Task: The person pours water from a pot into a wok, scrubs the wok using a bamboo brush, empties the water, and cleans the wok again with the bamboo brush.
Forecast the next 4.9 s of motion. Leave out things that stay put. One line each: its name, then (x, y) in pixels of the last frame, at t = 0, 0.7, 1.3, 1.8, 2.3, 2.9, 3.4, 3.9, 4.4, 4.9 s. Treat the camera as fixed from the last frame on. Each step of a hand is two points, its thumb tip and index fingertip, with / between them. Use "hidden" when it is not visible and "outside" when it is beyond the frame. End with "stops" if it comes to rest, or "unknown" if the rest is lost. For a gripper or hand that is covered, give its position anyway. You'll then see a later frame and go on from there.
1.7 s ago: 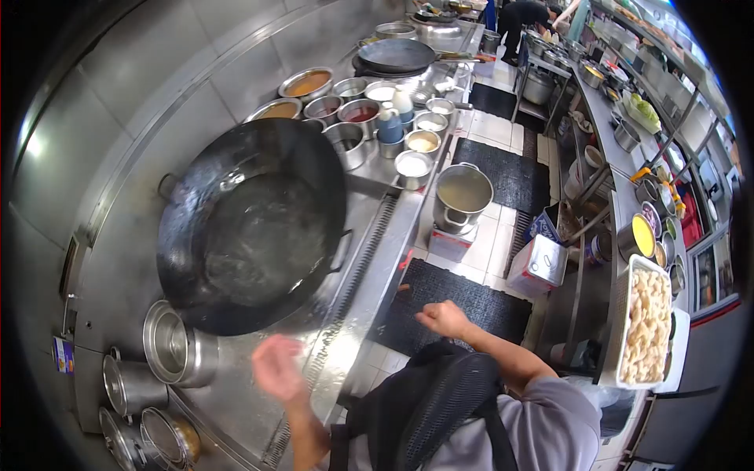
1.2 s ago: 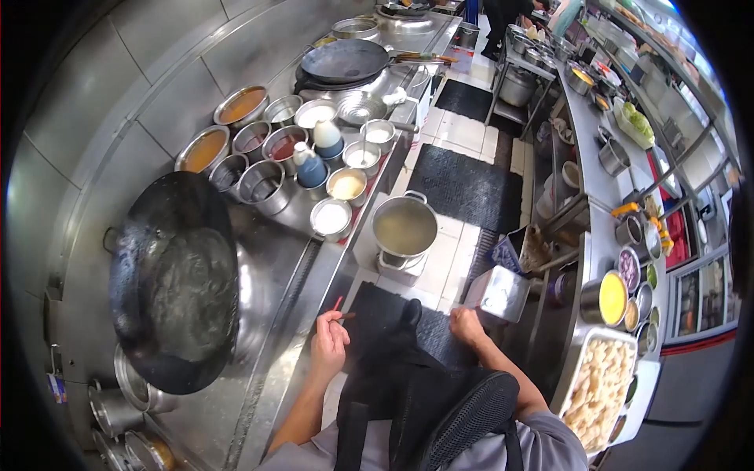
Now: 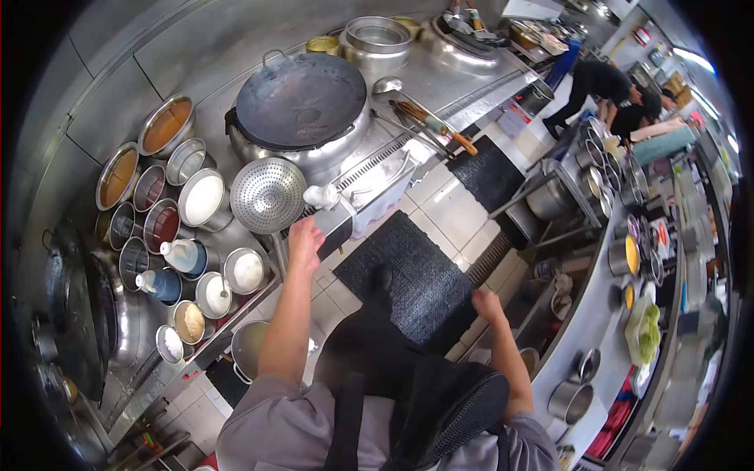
white cloth: (320, 197) (318, 197) (392, 348) (436, 440) (351, 400) (356, 390) outside outside outside outside
bamboo brush: (422, 118) (422, 118) (422, 118) (422, 118) (422, 118) (415, 113) (321, 88) (117, 344) (158, 376) (117, 424)
long metal tongs: (408, 130) (417, 125) (393, 252) (308, 316) (310, 335) (310, 335) (310, 335) hidden hidden hidden
left hand: (311, 218)/(309, 219) (327, 196)/(317, 195) (395, 363)/(368, 341) (436, 461)/(422, 444) (340, 421)/(332, 396) (351, 416)/(340, 390) outside outside outside outside
right hand: (474, 296)/(473, 292) (435, 153)/(428, 131) (446, 210)/(421, 217) (322, 329)/(326, 328) (437, 145)/(434, 133) (415, 112)/(417, 118) (330, 115)/(316, 110) (143, 352)/(139, 336) (176, 394)/(166, 372) (129, 437)/(121, 420)

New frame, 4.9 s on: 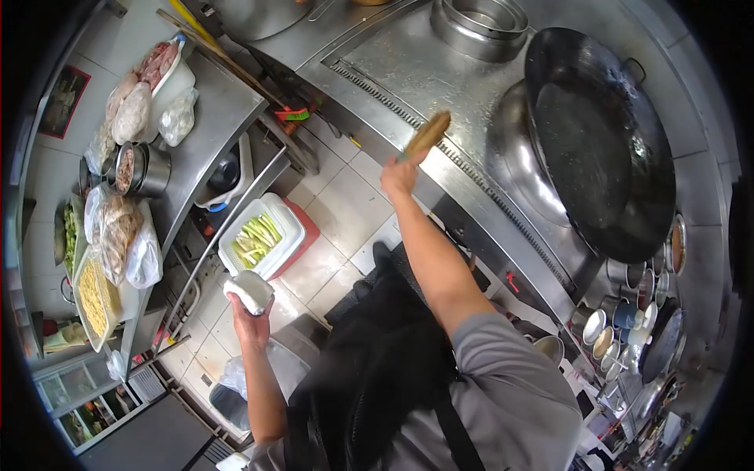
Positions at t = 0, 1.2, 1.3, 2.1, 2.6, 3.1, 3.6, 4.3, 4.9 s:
large black wok: (598, 144) (598, 144) (595, 149) (593, 150) stops
white cloth: (250, 291) (600, 233) (611, 251) (599, 249) stops
bamboo brush: (423, 140) (639, 242) (662, 222) (581, 138) (653, 229) (611, 89) (576, 141) (570, 59) (615, 74)
left hand: (228, 293)/(242, 278) (576, 257)/(610, 239) (589, 272)/(623, 258) (577, 250)/(609, 243) (576, 249)/(606, 242) (577, 254)/(603, 239) (580, 249)/(610, 240) (578, 258)/(607, 239) (577, 257)/(604, 240)
right hand: (392, 157)/(432, 151) (639, 259)/(646, 256) (655, 238)/(662, 234) (587, 156)/(587, 146) (654, 250)/(659, 243) (606, 103)/(610, 103) (594, 172)/(583, 152) (570, 73)/(563, 74) (606, 72)/(604, 75)

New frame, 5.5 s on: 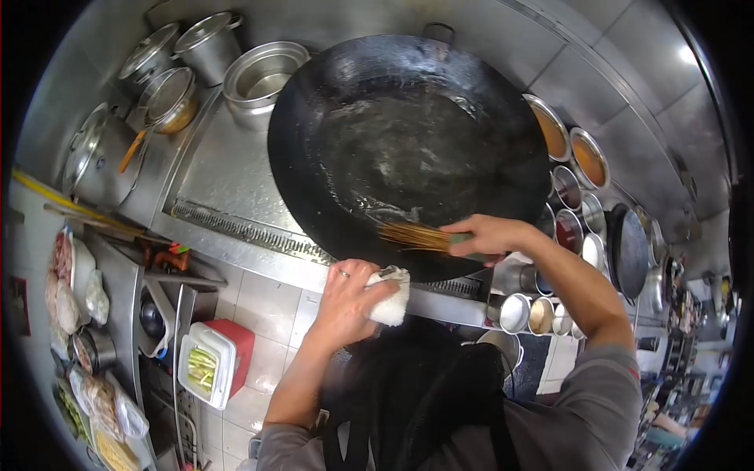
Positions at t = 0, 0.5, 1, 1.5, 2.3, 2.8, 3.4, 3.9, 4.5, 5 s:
large black wok: (409, 158) (419, 148) (417, 157) (416, 158) (410, 159) (420, 170) (422, 151) (425, 162) (427, 151) (413, 147)
bamboo brush: (424, 238) (468, 82) (350, 172) (475, 178) (312, 156) (487, 249) (400, 100) (399, 213) (532, 134) (396, 77)
right hand: (454, 253)/(445, 231) (475, 106)/(481, 90) (372, 195)/(369, 170) (497, 196)/(490, 175) (332, 178)/(331, 155) (516, 268)/(507, 240) (406, 123)/(412, 113) (422, 235)/(414, 208) (544, 156)/(544, 143) (398, 102)/(407, 89)

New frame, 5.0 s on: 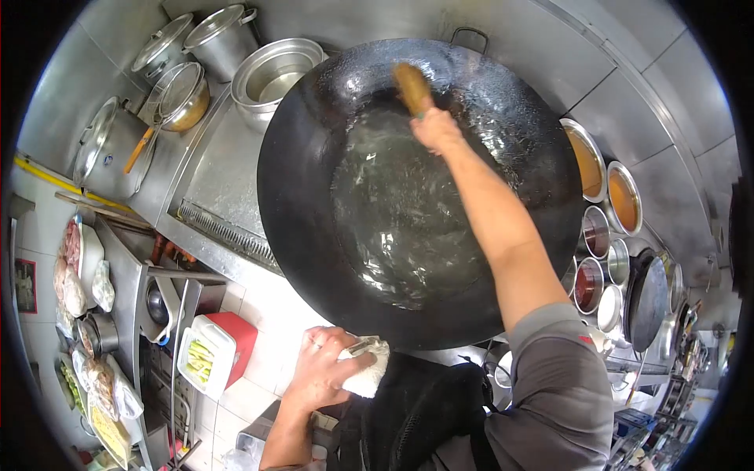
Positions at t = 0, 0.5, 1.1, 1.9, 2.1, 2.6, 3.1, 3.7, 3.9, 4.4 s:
large black wok: (419, 194) (428, 221) (436, 221) (423, 198) (416, 199) (417, 196) (422, 220) (426, 231) (431, 209) (420, 198)
bamboo brush: (415, 92) (366, 247) (561, 248) (546, 122) (573, 193) (465, 97) (356, 191) (515, 312) (570, 192) (325, 108)
right hand: (415, 122)/(428, 106) (393, 278)/(389, 240) (579, 281)/(579, 257) (562, 156)/(563, 128) (586, 230)/(590, 196) (476, 123)/(482, 100) (374, 223)/(376, 190) (539, 344)/(536, 304) (589, 225)/(587, 191) (330, 143)/(344, 118)

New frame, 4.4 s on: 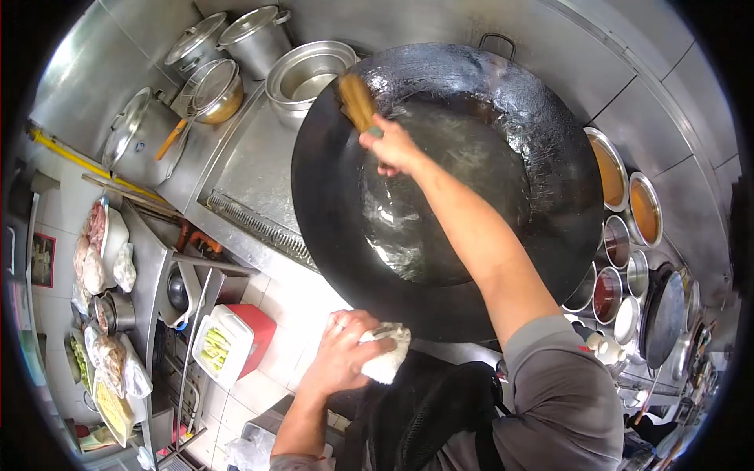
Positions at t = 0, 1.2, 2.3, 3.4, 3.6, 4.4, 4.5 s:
large black wok: (447, 192) (435, 197) (440, 211) (460, 197) (458, 212) (439, 188) (438, 188)
bamboo brush: (359, 106) (480, 193) (511, 307) (337, 159) (386, 274) (422, 80) (385, 85)
right hand: (363, 139)/(377, 117) (495, 219)/(493, 188) (526, 343)/(530, 307) (350, 194)/(360, 162) (409, 305)/(409, 268) (414, 108)/(433, 89) (382, 117)/(401, 96)

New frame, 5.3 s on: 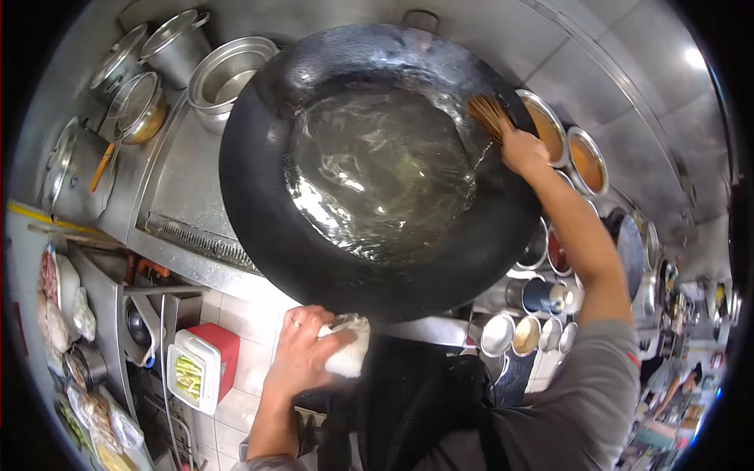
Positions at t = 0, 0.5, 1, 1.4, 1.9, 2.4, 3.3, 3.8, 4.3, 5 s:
large black wok: (381, 173) (379, 178) (370, 189) (376, 181) (373, 200) (380, 171) (392, 196) (389, 167) (395, 187) (396, 220)
bamboo brush: (491, 119) (280, 177) (455, 213) (325, 172) (400, 289) (420, 92) (482, 282) (406, 66) (323, 227) (494, 340)
left hand: (335, 365)/(353, 336) (331, 361)/(352, 337) (335, 359)/(351, 338) (332, 361)/(351, 337) (335, 360)/(350, 340) (336, 361)/(354, 335) (340, 358)/(354, 339) (344, 368)/(357, 334) (337, 356)/(356, 336) (345, 349)/(358, 335)
right hand: (507, 147)/(506, 122) (302, 211)/(305, 176) (477, 236)/(466, 202) (341, 202)/(339, 170) (430, 319)/(419, 278) (433, 122)/(433, 101) (507, 312)/(501, 271) (407, 97)/(417, 75) (352, 257)/(341, 216) (472, 380)/(502, 348)

